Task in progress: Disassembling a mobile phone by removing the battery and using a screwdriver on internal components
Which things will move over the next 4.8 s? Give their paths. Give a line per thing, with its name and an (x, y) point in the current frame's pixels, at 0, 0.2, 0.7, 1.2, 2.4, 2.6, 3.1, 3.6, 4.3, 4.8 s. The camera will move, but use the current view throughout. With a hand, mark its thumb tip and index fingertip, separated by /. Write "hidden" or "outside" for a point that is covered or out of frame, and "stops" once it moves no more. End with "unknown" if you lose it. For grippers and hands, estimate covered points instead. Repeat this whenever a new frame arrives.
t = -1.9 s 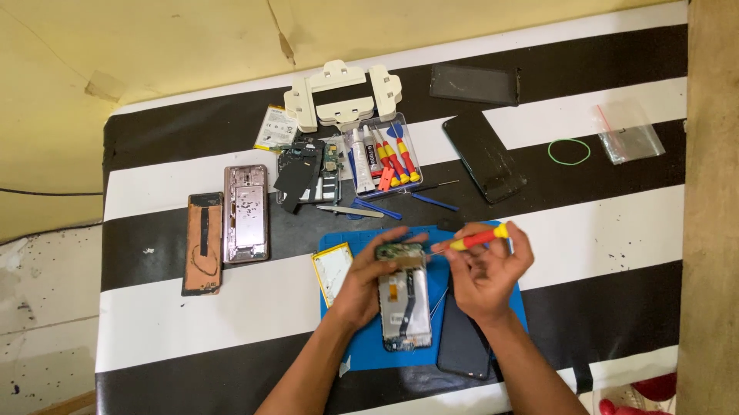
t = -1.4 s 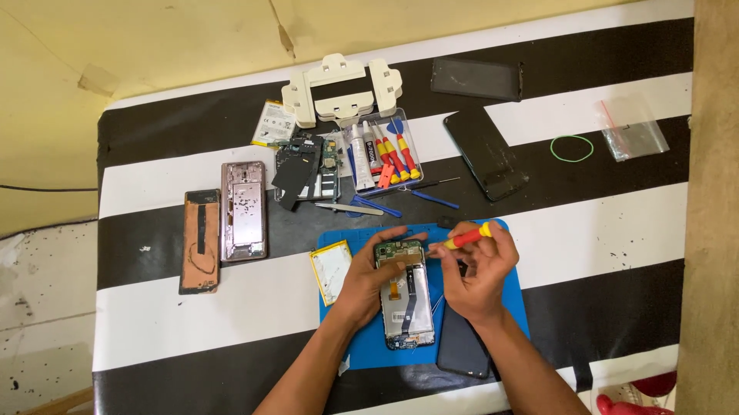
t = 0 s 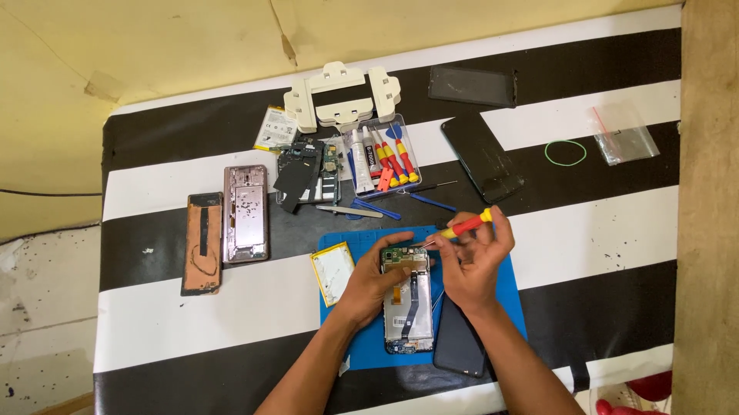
red and yellow screwdriver: (463, 227) (467, 226) (467, 228) (464, 230) (454, 240) (455, 244) (453, 239) (450, 237) (450, 238) (457, 228)
right hand: (442, 239)/(493, 209) (448, 238)/(500, 208) (450, 239)/(501, 211) (446, 239)/(492, 212) (439, 246)/(473, 226) (435, 251)/(471, 235) (442, 245)/(476, 221) (437, 248)/(471, 216) (442, 248)/(466, 218) (437, 247)/(483, 204)

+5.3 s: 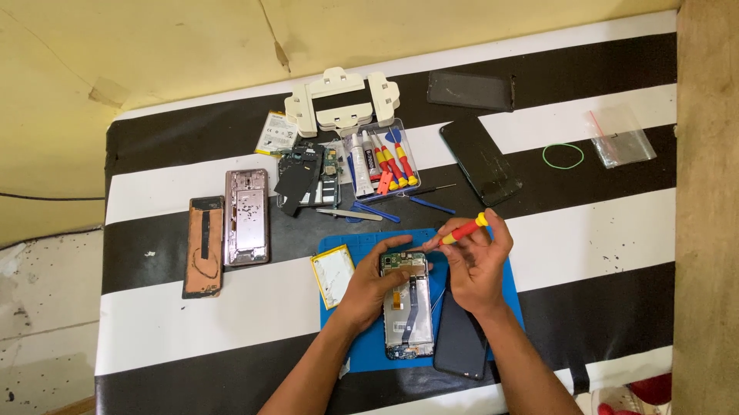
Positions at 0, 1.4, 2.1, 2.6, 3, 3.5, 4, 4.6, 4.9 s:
red and yellow screwdriver: (461, 232) (433, 262) (468, 242) (462, 243) (468, 240) (440, 252) (447, 244) (474, 235) (450, 254)
right hand: (447, 245)/(488, 208) (428, 259)/(431, 252) (461, 247)/(499, 221) (452, 247)/(480, 230) (458, 243)/(488, 223) (440, 252)/(445, 241) (439, 251)/(457, 231) (454, 241)/(497, 217) (438, 261)/(440, 251)

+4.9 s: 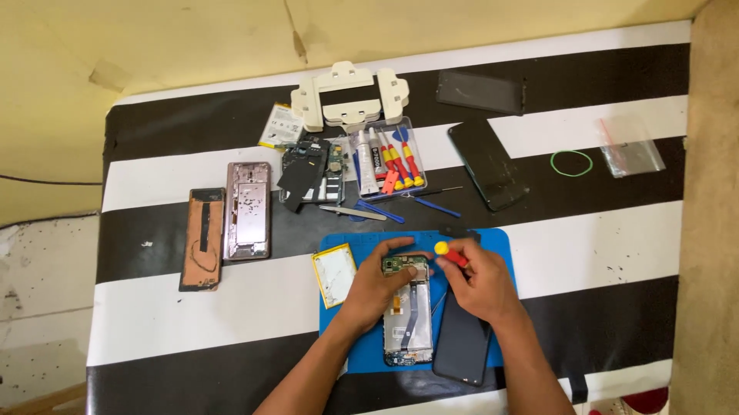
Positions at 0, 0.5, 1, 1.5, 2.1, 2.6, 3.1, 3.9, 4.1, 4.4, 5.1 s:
red and yellow screwdriver: (454, 257) (440, 260) (442, 256) (437, 263) (431, 267) (431, 271) (424, 266) (425, 263) (423, 254) (427, 250) (433, 276)
left hand: (417, 278)/(412, 241) (417, 275)/(408, 236) (419, 282)/(414, 239) (419, 282)/(412, 239) (420, 284)/(414, 239) (422, 291)/(418, 244) (418, 287)/(410, 238) (413, 282)/(408, 236) (411, 278)/(403, 232) (409, 278)/(400, 232) (416, 291)/(417, 246)
right hand: (442, 263)/(444, 253) (437, 260)/(432, 255) (441, 260)/(441, 255) (439, 267)/(433, 262) (438, 268)/(438, 266) (439, 275)/(438, 266) (431, 276)/(437, 266) (427, 265)/(428, 259) (425, 259)/(428, 253) (425, 259)/(429, 252) (440, 275)/(438, 270)

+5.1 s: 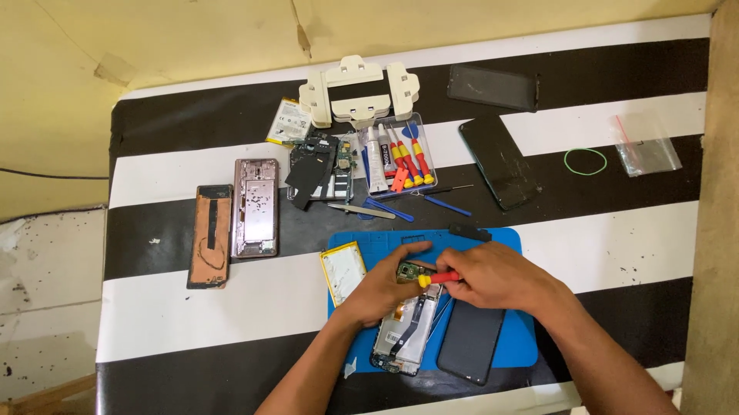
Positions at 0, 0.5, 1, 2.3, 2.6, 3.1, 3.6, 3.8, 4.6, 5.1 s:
red and yellow screwdriver: (441, 278) (441, 279) (455, 247) (472, 247) (459, 258) (448, 265) (448, 268) (452, 267) (459, 255) (475, 243)
left hand: (425, 293)/(426, 247) (426, 291)/(425, 243) (425, 283)/(431, 255) (431, 280)/(430, 257) stops
right hand: (449, 276)/(446, 272) (450, 280)/(444, 268) (448, 260)/(445, 252) (458, 253)/(497, 238) (453, 261)/(478, 248) (439, 270)/(461, 259) (449, 270)/(456, 270) (439, 275)/(459, 269) (442, 268)/(473, 252) (459, 253)/(501, 230)

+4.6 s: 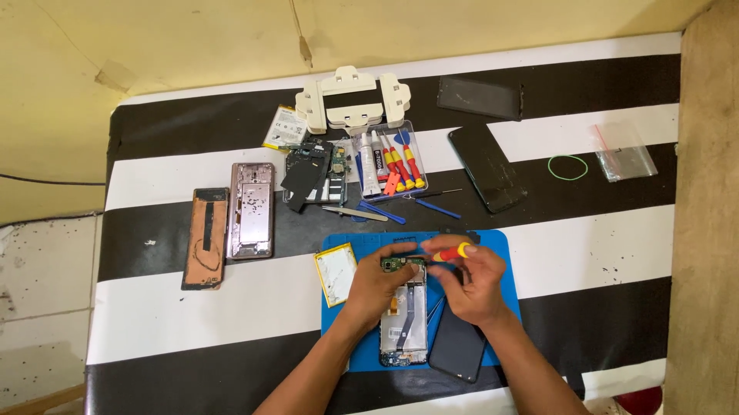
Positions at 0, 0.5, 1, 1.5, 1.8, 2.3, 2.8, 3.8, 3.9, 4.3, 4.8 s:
red and yellow screwdriver: (449, 254) (465, 242) (462, 233) (462, 234) (475, 239) (454, 254) (443, 251) (435, 252) (431, 261) (436, 254) (436, 254)
left hand: (423, 275)/(417, 248) (423, 276)/(418, 246) (429, 283)/(428, 241) (428, 290)/(419, 234) (422, 283)/(419, 239) (416, 279)/(414, 241) stops
right hand: (434, 266)/(462, 249) (450, 252)/(489, 229) (447, 240)/(488, 220) (451, 240)/(485, 225) (456, 245)/(504, 231) (429, 266)/(485, 243) (426, 259)/(471, 243) (423, 256)/(450, 239) (426, 259)/(442, 249) (432, 256)/(457, 243) (421, 264)/(452, 246)

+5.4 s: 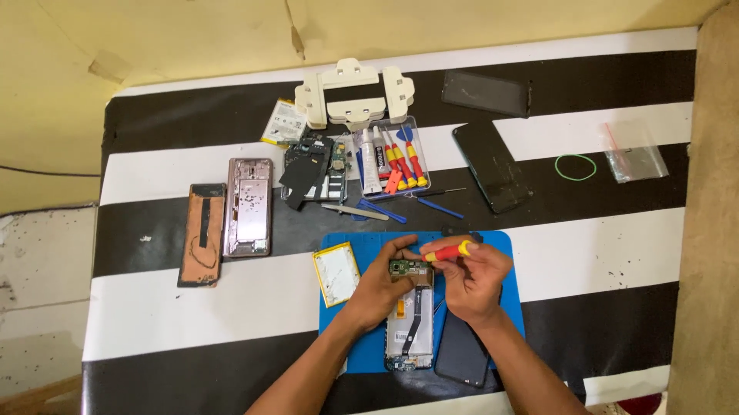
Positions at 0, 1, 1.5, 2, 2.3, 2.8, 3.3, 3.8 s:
red and yellow screwdriver: (446, 252) (441, 255) (434, 256) (439, 253) (439, 252) (447, 241) (479, 229) (470, 230)
left hand: (415, 288)/(417, 239) (415, 288)/(411, 234) (415, 284)/(411, 234) (418, 285)/(412, 234) (418, 287)/(414, 236) (418, 289)/(415, 234) (418, 290)/(425, 238) (420, 299)/(434, 239)
right hand: (438, 259)/(466, 247) (438, 259)/(460, 245) (414, 271)/(452, 246) (430, 262)/(461, 241) (428, 259)/(460, 239) (434, 255)/(472, 225) (458, 240)/(515, 215) (454, 239)/(499, 219)

